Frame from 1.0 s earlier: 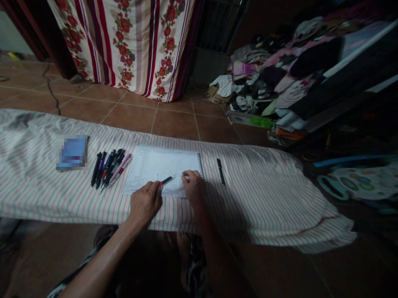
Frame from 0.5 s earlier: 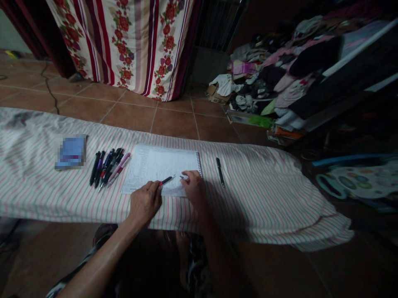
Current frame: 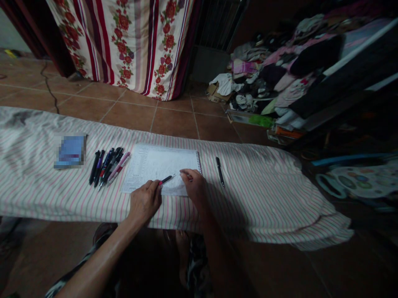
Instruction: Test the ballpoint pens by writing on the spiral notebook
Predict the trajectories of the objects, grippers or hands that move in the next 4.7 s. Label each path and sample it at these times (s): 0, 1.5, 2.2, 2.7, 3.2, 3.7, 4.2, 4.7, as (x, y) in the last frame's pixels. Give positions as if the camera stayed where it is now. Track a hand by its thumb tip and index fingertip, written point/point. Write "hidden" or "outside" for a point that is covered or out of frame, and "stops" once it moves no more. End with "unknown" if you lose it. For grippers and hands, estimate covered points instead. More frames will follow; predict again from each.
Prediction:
right hand: (183, 174)/(180, 172) (171, 175)/(169, 181) (167, 177)/(166, 178) stops

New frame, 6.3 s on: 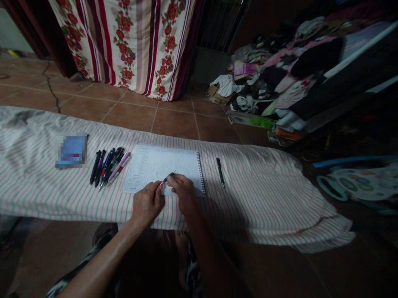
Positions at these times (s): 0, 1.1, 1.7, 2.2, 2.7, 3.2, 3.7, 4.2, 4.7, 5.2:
black pen grip section: (169, 176) (171, 175) (171, 176) (170, 176) (169, 176) (175, 173) (181, 171) (195, 167) (193, 170) (190, 172)
right hand: (167, 176)/(168, 178) (171, 176)/(170, 174) (171, 175)/(170, 174) (171, 176)/(170, 174) (169, 176)/(169, 175) (176, 173)/(174, 172) (181, 171)/(180, 169) (192, 169)/(191, 166) (194, 175)/(194, 171) (191, 176)/(191, 171)

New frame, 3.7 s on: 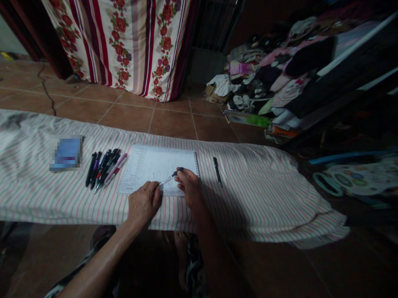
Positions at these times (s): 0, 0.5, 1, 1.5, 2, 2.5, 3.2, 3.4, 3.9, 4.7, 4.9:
black pen grip section: (177, 171) (191, 167) (190, 170) (187, 172) (185, 173) stops
right hand: (178, 171)/(177, 169) (189, 169)/(188, 165) (191, 174)/(191, 171) (188, 176)/(188, 171) (190, 177)/(190, 172) (186, 177)/(186, 173) (164, 181)/(163, 186) (163, 181)/(163, 185) (173, 174)/(173, 180) (178, 171)/(178, 175) (174, 172)/(173, 177)

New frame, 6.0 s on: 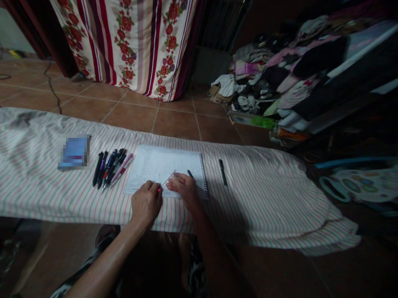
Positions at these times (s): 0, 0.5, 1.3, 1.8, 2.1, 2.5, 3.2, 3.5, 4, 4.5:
pink pen barrel: (160, 190) (160, 191) (155, 187) (151, 184) (152, 187) (147, 183) (151, 185) stops
left hand: (160, 189)/(159, 191) (160, 189)/(160, 187) (152, 185)/(153, 182) (154, 187)/(156, 182) (153, 191)/(158, 186) (149, 186)/(152, 183) (154, 186)/(154, 182) (156, 186)/(156, 181) (154, 185)/(155, 182) (153, 186)/(154, 184)
right hand: (171, 176)/(171, 177) (187, 171)/(186, 173) (198, 171)/(196, 173) (197, 171)/(195, 172) (196, 171)/(194, 171) (196, 173)/(195, 170) (194, 178)/(193, 175) stops

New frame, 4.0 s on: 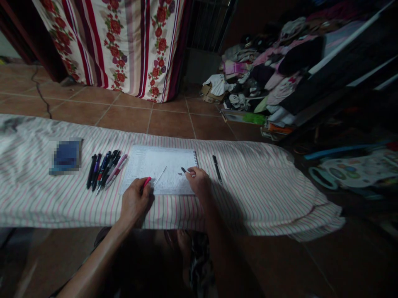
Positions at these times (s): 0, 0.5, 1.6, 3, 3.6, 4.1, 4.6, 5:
pink pen barrel: (147, 181) (147, 182) (152, 183) (153, 179) stops
thin ink refill: (160, 175) (160, 175) (160, 175) (179, 169) (173, 169) (170, 170) (165, 172) (162, 172)
left hand: (149, 184)/(150, 181) (148, 184)/(149, 183) (153, 185)/(150, 188) (153, 184)/(154, 177) (154, 185)/(157, 178) (154, 185)/(157, 179) (157, 186)/(160, 180) (156, 185)/(160, 181)
right hand: (188, 174)/(188, 171) (189, 172)/(188, 170) (172, 176)/(170, 179) (176, 168)/(171, 171) (169, 169)/(165, 170) (166, 171)/(162, 172) (161, 176)/(156, 176) (160, 179)/(154, 175)

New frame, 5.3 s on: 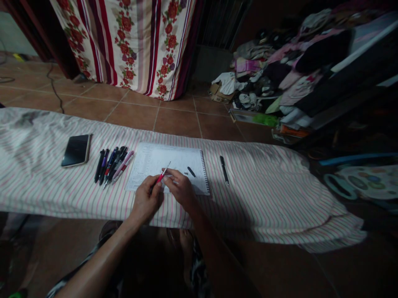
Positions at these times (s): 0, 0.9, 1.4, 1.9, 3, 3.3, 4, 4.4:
black pen grip section: (191, 171) (191, 171) (191, 171) (192, 170) (190, 164) (188, 162) (195, 160) (196, 160)
right hand: (164, 177)/(161, 171) (172, 171)/(169, 169) (200, 172)/(197, 170) (193, 172)/(191, 170) (192, 167)/(189, 163) (188, 166)/(188, 159) (193, 162)/(194, 159) (194, 161)/(193, 158)

